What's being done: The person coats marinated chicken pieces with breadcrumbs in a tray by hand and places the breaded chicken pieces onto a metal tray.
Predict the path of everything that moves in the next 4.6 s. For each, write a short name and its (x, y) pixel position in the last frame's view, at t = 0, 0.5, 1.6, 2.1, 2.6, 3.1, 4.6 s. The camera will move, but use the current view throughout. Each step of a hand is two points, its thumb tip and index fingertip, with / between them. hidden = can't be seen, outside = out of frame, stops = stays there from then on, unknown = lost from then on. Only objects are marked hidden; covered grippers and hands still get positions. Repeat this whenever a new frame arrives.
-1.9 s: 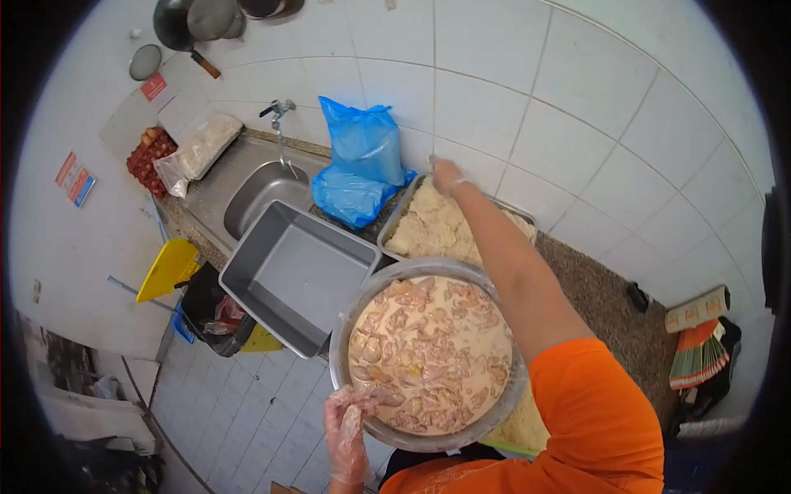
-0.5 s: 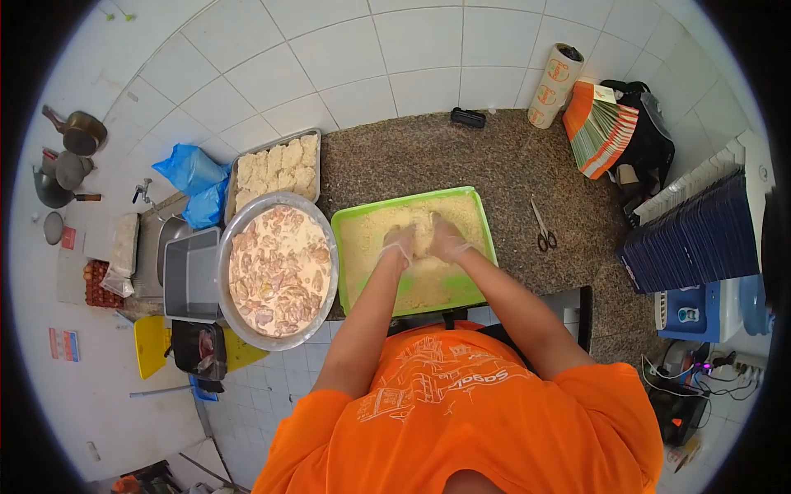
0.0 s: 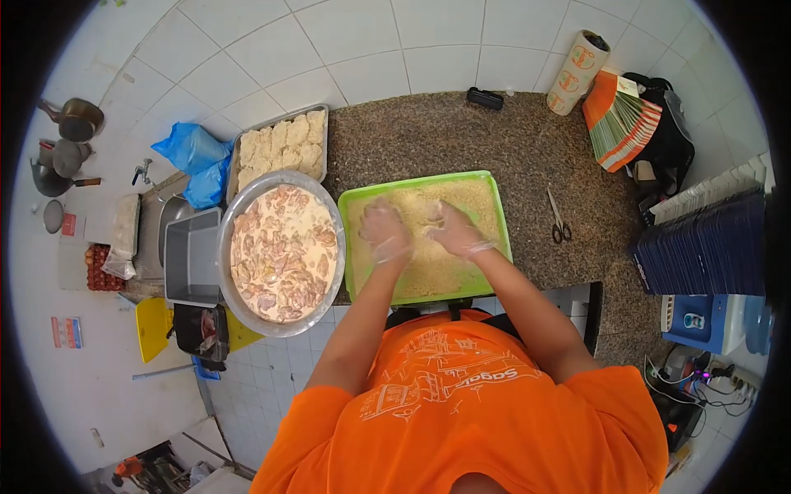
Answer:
breaded chicken piece: (418, 222) (423, 238) (416, 243) (432, 243) (422, 254) (401, 217) hidden
left hand: (400, 214)/(391, 207) (436, 220)/(415, 199) (393, 228)/(387, 222) (445, 228)/(430, 204) (395, 215)/(372, 201) (286, 252)/(296, 232) (252, 210)/(249, 210)
right hand: (427, 229)/(431, 204) (447, 241)/(448, 230) (428, 228)/(428, 216) (461, 224)/(462, 225) (415, 255)/(424, 242) (401, 198)/(395, 196) (258, 199)/(261, 198)

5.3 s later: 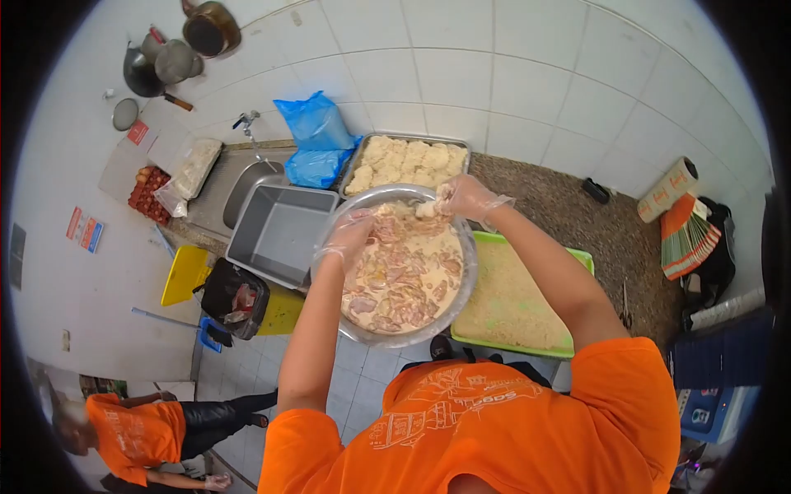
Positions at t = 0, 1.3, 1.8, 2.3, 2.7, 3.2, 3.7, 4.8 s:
marinated chicken piece: (381, 227) (509, 312) (513, 315) (513, 315) (513, 315) (512, 316) (510, 311) (501, 311)
marinated chicken piece: (434, 206) (515, 272) (515, 265) (509, 268) stops
marinated chicken piece: (446, 198) (518, 275) (524, 264) (555, 262) (541, 272) stops
left hand: (375, 220)/(377, 220) (507, 278)/(502, 277) (505, 283)/(506, 283) (508, 285)/(505, 281) (495, 327)/(475, 294) (499, 314)/(492, 291) (516, 286)/(511, 265) (507, 281)/(482, 262)
right hand: (441, 210)/(446, 206) (520, 275)/(520, 273) (530, 263)/(532, 261) (555, 267)/(559, 261) (542, 339)/(564, 309) (518, 328)/(529, 303) (557, 314)/(563, 294) (502, 310)/(506, 303)

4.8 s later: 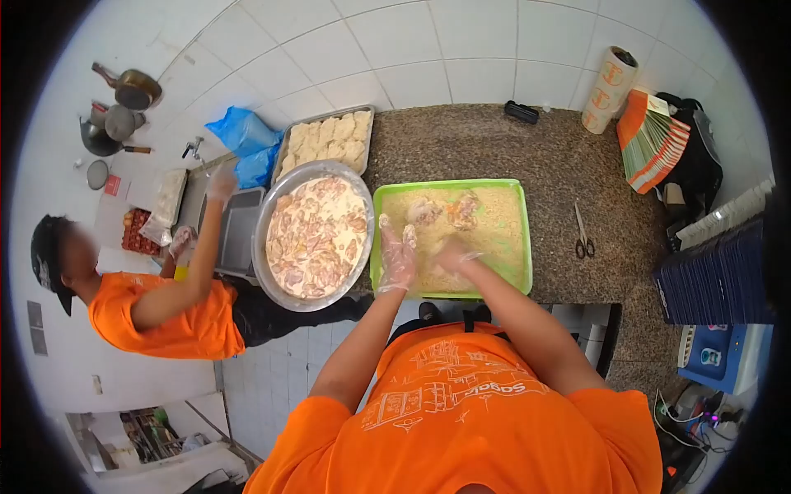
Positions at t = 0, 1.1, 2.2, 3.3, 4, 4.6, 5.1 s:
marinated chicken piece: (435, 259) (344, 145) hidden hidden hidden hidden hidden
marinated chicken piece: (424, 211) (424, 211) (424, 211) (435, 221) (434, 229) (436, 247) (421, 192)
left hand: (409, 227)/(381, 214) (287, 250)/(292, 239) (434, 260)/(430, 250) (434, 207)/(426, 196) (435, 215)/(413, 193) (404, 247)/(392, 229) (385, 237)/(384, 225)
right hand: (435, 258)/(440, 250) (343, 130)/(335, 130) (435, 270)/(445, 240) (474, 229)/(473, 219) (444, 215)/(443, 213) (447, 251)/(444, 237) (425, 186)/(417, 179)

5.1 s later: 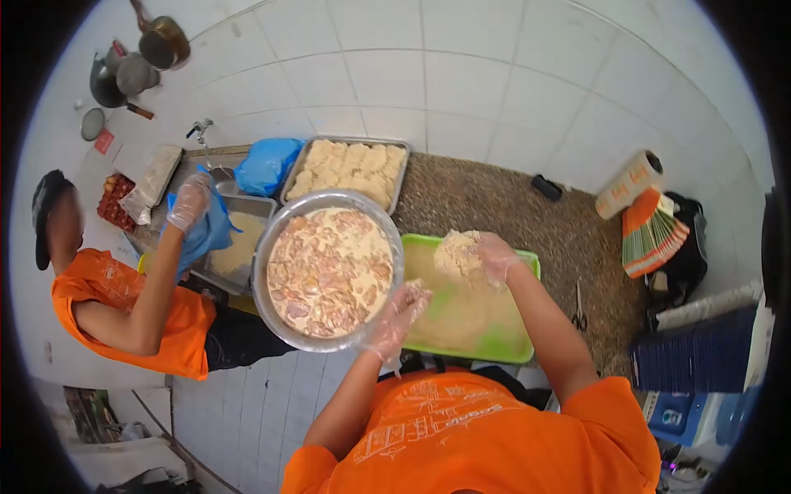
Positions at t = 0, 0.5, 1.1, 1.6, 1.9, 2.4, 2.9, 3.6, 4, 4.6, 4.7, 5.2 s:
marinated chicken piece: (457, 254) (387, 162) hidden hidden hidden hidden hidden hidden hidden hidden hidden hidden
marinated chicken piece: (491, 269) (491, 269) (491, 269) (491, 269) (488, 271) (469, 283) (467, 283) (463, 290) (467, 281) (474, 273) stops
left hand: (426, 298)/(419, 281) (349, 287)/(350, 272) (447, 284)/(426, 258) (462, 319)/(461, 299) (462, 282)/(453, 271) (443, 280)/(428, 265) (453, 268)/(447, 265) (470, 284)/(462, 255) (443, 280)/(436, 264) (452, 319)/(450, 300) (452, 315)/(449, 296) (471, 277)/(472, 266)
right hand: (462, 249)/(454, 240) (391, 142)/(390, 143) (509, 232)/(500, 234) (468, 327)/(484, 299) (490, 292)/(504, 276) (493, 280)/(499, 268) (484, 282)/(482, 269) (500, 312)/(502, 306) (465, 285)/(466, 275) (453, 322)/(462, 300) (461, 313)/(475, 289) (475, 280)/(477, 269)

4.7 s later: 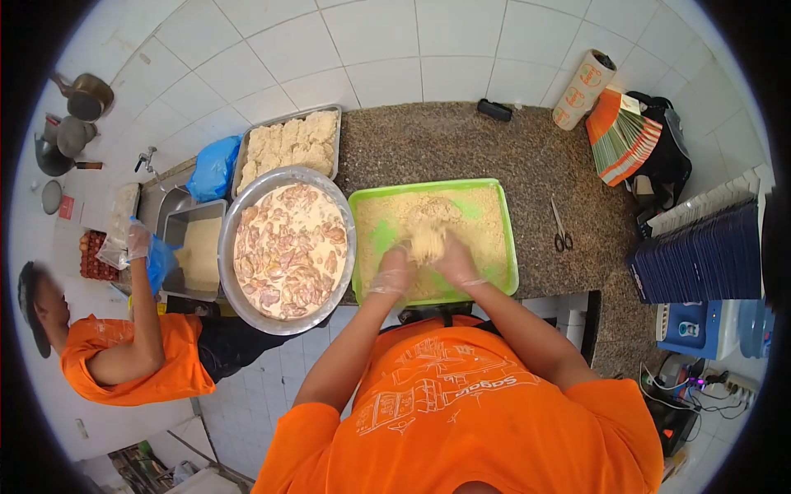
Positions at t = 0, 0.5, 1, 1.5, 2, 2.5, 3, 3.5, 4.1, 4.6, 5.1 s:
marinated chicken piece: (431, 212) (436, 215) (430, 233) (434, 233) (422, 240) (425, 223) (308, 130) hidden hidden hidden hidden
marinated chicken piece: hidden hidden hidden hidden hidden hidden hidden hidden hidden (249, 204) (280, 234)
long marinated chicken strip: hidden hidden hidden hidden hidden hidden hidden hidden hidden (303, 171) (342, 145)
left hand: (418, 262)/(411, 243) (427, 217)/(426, 206) (403, 212)/(395, 200) (451, 219)/(438, 193) (403, 211)/(383, 195) (396, 243)/(390, 235) (308, 244)/(316, 233) (264, 259)/(268, 251) (263, 196)/(263, 199) (245, 205)/(248, 205) (259, 216)/(272, 216)
right hand: (429, 257)/(437, 229) (432, 220)/(433, 208) (456, 238)/(456, 223) (473, 233)/(469, 229) (416, 244)/(426, 235) (436, 202)/(428, 201) (309, 109)/(302, 115) (291, 111)/(295, 111) (281, 194)/(284, 193) (275, 174)/(278, 173) (300, 143)/(310, 149)

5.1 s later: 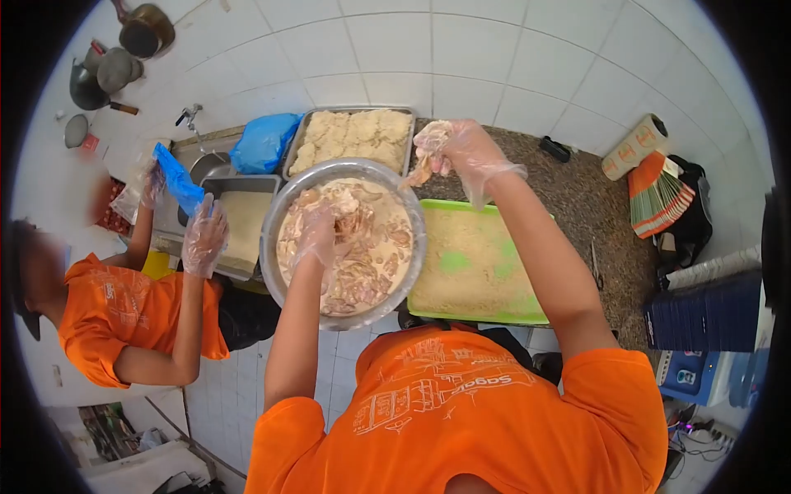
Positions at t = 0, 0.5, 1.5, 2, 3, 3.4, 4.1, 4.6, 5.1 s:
marinated chicken piece: (349, 225) (457, 241) (474, 266) (486, 260) (476, 270) (491, 256) (350, 122) hidden hidden
long marinated chicken strip: (428, 151) (485, 202) (473, 228) stops
left hand: (329, 202)/(340, 204) (450, 229)/(456, 229) (482, 288)/(474, 282) (465, 228)/(458, 208) (481, 248)/(469, 223) (454, 268)/(446, 254) (453, 285)/(442, 260) (462, 290)/(455, 258) (471, 287)/(466, 266)
right hand: (417, 140)/(422, 148) (495, 194)/(490, 190) (479, 293)/(486, 269) (513, 260)/(510, 249) (478, 263)/(491, 260) (498, 249)/(495, 242) (347, 116)/(350, 112) (412, 109)/(415, 113) (473, 291)/(487, 262)

